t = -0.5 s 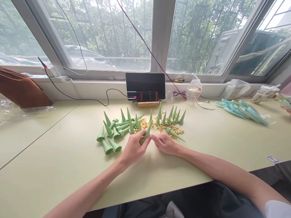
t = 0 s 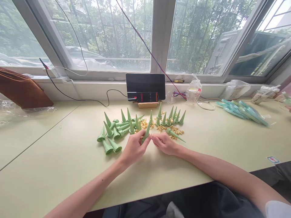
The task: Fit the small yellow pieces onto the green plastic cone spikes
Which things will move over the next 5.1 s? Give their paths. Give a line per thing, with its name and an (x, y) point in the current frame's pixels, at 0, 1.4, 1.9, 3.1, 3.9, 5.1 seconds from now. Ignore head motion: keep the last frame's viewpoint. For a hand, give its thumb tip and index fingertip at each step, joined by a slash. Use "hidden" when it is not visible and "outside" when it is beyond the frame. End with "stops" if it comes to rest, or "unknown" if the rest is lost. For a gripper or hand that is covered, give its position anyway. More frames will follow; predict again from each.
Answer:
green plastic cone spike: (147, 133) (149, 135) (151, 139) (159, 129) (154, 107) hidden
left hand: (152, 137)/(149, 142) (153, 138)/(151, 139) (154, 142)/(155, 141) (155, 144)/(150, 152) (156, 147)/(151, 154) (157, 148)/(154, 156)
right hand: (152, 137)/(159, 145) (157, 134)/(155, 134) (155, 137)/(154, 139) (164, 128)/(162, 128) (155, 101)/(155, 104) (153, 107)/(153, 100)

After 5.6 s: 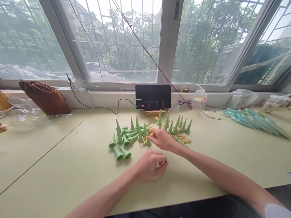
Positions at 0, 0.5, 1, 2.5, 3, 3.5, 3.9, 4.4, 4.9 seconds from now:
green plastic cone spike: (148, 139) (155, 136) (161, 138) (156, 138) (152, 134) (153, 135) (152, 134) (153, 134) (149, 130)
left hand: (165, 163)/(161, 171) (161, 156)/(159, 164) (156, 147)/(152, 151) (157, 144)/(157, 140) (155, 141)/(153, 138) (155, 141)/(152, 138) (155, 142)/(152, 138) (155, 142)/(152, 138) (153, 137)/(148, 136)
right hand: (147, 138)/(149, 137) (154, 138)/(159, 142) (160, 139)/(162, 142) (159, 140)/(158, 139) (156, 144)/(154, 143) (154, 150)/(151, 155) (151, 155)/(146, 157) (150, 155)/(147, 157) (150, 153)/(146, 152)

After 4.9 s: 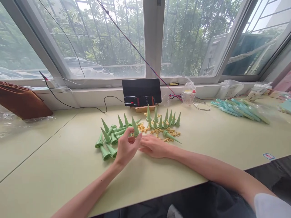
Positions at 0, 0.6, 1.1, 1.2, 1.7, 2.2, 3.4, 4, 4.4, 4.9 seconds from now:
green plastic cone spike: (135, 128) (132, 127) (134, 127) (135, 128) (138, 127) (138, 129) (142, 131) (140, 134) stops
small yellow plastic piece: hidden hidden hidden hidden (143, 142) (144, 135) (145, 134) (143, 136) (145, 134) (145, 133)
left hand: (142, 135)/(138, 134) (141, 132)/(136, 132) (142, 134)/(138, 134) (143, 134)/(139, 135) (143, 133)/(142, 135) (144, 135)/(140, 139) (146, 137)/(144, 138) (144, 135)/(141, 140) (145, 133)/(144, 141) (144, 133)/(147, 137)
right hand: (141, 150)/(137, 149) (145, 143)/(140, 140) (145, 142)/(141, 145) (146, 142)/(141, 145) (145, 143)/(143, 145) (147, 139)/(143, 139) (148, 138)/(145, 138) (147, 138)/(143, 138) (149, 137)/(144, 137) (150, 136)/(146, 134)

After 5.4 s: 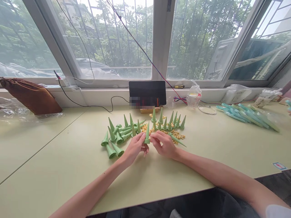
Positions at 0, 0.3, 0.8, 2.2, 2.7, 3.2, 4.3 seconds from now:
left hand: (149, 133)/(150, 139) (148, 133)/(150, 140) (148, 133)/(148, 138) (147, 132)/(151, 139) (148, 133)/(150, 139) (147, 133)/(150, 137) (153, 140)/(153, 136)

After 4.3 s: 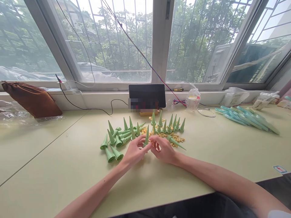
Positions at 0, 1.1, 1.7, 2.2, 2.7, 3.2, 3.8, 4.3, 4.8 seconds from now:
left hand: (153, 143)/(153, 139) (154, 146)/(152, 144) (154, 145)/(153, 143) (153, 143)/(151, 140) (154, 144)/(151, 135) (155, 149)/(153, 135) stops
right hand: (151, 146)/(149, 143) (152, 148)/(148, 143) (151, 147)/(148, 142) (151, 148)/(147, 142) (152, 139)/(149, 136) (149, 145)/(150, 136) (150, 144)/(147, 137) (150, 144)/(150, 133) (150, 144)/(152, 135)

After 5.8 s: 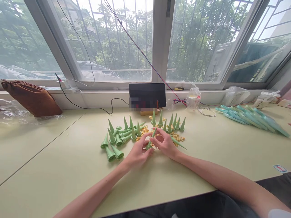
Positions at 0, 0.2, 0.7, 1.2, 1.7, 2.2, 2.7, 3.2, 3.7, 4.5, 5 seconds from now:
green plastic cone spike: (151, 140) (149, 138) (147, 138) (148, 135) (149, 137) (150, 139) (148, 140) (150, 140) (149, 140) (149, 140) (148, 143)
left hand: (155, 149)/(154, 135) (153, 145)/(150, 133) (153, 144)/(148, 133) (151, 143)/(150, 133) (151, 144)/(152, 136) (152, 142)/(154, 142) (152, 141)/(150, 148) (152, 143)/(153, 143) (153, 143)/(150, 146) (151, 142)/(150, 145) (153, 144)/(149, 147)
right hand: (151, 139)/(151, 130) (152, 136)/(153, 130) (151, 142)/(152, 144) (152, 139)/(153, 142) (154, 138)/(156, 144) (154, 138)/(155, 144) (153, 140)/(154, 146) (153, 139)/(155, 143) (153, 138)/(154, 144) stops

